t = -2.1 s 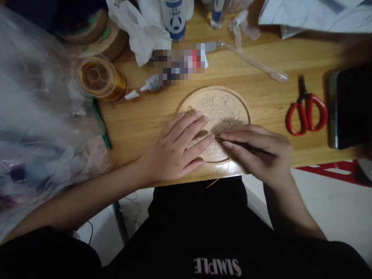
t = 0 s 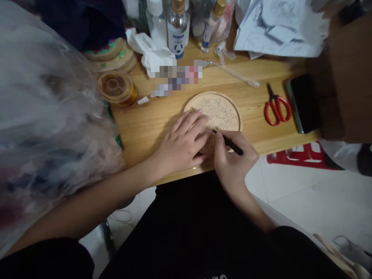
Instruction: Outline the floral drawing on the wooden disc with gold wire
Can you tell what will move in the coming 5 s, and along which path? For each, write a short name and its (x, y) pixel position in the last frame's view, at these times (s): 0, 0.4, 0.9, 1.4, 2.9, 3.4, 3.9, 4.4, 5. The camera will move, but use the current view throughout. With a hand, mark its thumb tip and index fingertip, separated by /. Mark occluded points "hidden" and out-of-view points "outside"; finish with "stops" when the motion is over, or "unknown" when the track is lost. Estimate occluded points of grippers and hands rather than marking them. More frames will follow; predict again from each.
black tweezers: (228, 142) (228, 142) (224, 141) (265, 140) (242, 137) (239, 137) (240, 132) (239, 123) (247, 139)
piece of gold wire: hidden hidden hidden (214, 147) (211, 148) (207, 149) (219, 149) (232, 145) (226, 157)
left hand: (207, 153)/(208, 134) (206, 154)/(209, 134) (204, 152)/(208, 134) (208, 154)/(210, 133) (208, 150)/(213, 127) (211, 153)/(212, 130) stops
right hand: (220, 135)/(216, 134) (219, 135)/(215, 136) (217, 133)/(213, 136) (245, 132)/(247, 130) (226, 139)/(225, 131) (224, 139)/(221, 131) (226, 137)/(220, 132) (231, 126)/(222, 134) (228, 135)/(227, 132)

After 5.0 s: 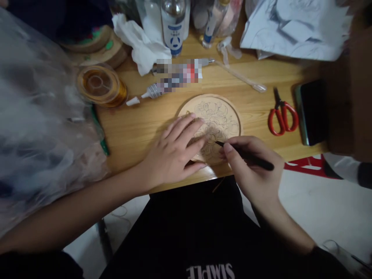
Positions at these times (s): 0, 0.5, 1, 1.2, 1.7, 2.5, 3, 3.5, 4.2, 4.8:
black tweezers: (245, 156) (241, 148) (239, 148) (240, 147) (235, 143) (232, 151) (236, 151) (235, 152) (233, 154) (236, 150)
piece of gold wire: (221, 170) (222, 171) (222, 171) (225, 171) (225, 173) (208, 138) (238, 130) (242, 129) (224, 115) (223, 117)
right hand: (225, 148)/(225, 145) (221, 139)/(220, 135) (221, 139)/(219, 136) (221, 139)/(220, 136) (216, 138)/(212, 135) (216, 149)/(211, 138) (220, 150)/(219, 141) (221, 149)/(214, 140) (222, 150)/(211, 144) (222, 148)/(214, 141)

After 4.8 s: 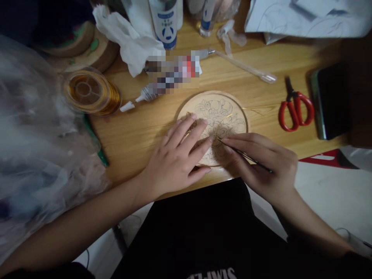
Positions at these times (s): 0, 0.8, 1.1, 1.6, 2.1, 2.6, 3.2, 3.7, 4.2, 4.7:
black tweezers: (245, 155) (246, 154) (250, 155) (246, 153) (249, 150) (248, 151) (248, 150) (247, 148) (244, 153) (245, 154)
piece of gold wire: (228, 117) (214, 115) (215, 115) (214, 116) (213, 114) (207, 113) (210, 110) (205, 109) (196, 108) (197, 109)
right hand: (228, 152)/(219, 146) (227, 153)/(223, 146) (232, 153)/(227, 147) (229, 151)/(222, 148) (230, 148)/(222, 146) (228, 148)/(220, 147) (229, 147)/(221, 146) stops

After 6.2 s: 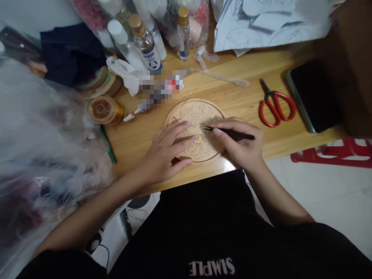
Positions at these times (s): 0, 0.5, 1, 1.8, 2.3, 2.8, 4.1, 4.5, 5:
black tweezers: (230, 133) (231, 136) (229, 145) (212, 145) (212, 142) (212, 141) (213, 143) (212, 145) (208, 142)
piece of gold wire: (181, 114) (185, 112) (186, 113) (189, 110) (189, 111) (191, 113) (189, 113) stops
left hand: (189, 156)/(196, 139) (189, 149)/(195, 138) (185, 144)/(192, 139) (189, 153)/(193, 141) stops
right hand: (214, 131)/(210, 127) (214, 134)/(210, 130) (214, 141)/(212, 136) (202, 145)/(196, 139) (200, 142)/(194, 138) (202, 143)/(193, 139) (203, 145)/(195, 142) (203, 146)/(194, 143) (200, 142)/(191, 140)

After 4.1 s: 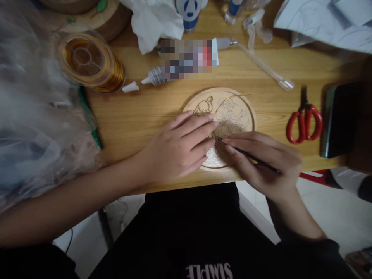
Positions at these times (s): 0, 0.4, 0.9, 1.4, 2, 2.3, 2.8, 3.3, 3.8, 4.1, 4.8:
black tweezers: (249, 155) (246, 157) (244, 152) (249, 149) (250, 145) (250, 146) (247, 151) (254, 154) (248, 150) (246, 152) (241, 156)
piece of gold wire: (221, 105) (219, 104) (220, 104) (209, 103) (207, 102) (206, 103) (197, 102) (192, 106) (191, 110) (185, 110) (174, 122)

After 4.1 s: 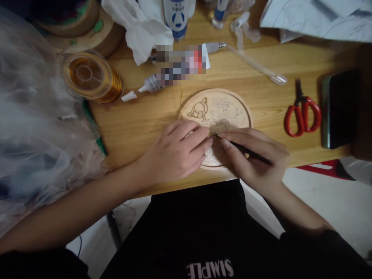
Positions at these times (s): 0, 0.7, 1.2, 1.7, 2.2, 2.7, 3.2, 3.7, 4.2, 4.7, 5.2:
piece of gold wire: (181, 113) (172, 125) (173, 127) (172, 127) (172, 127) (165, 135) (192, 131) (194, 130) (193, 132) (196, 145) (196, 146)

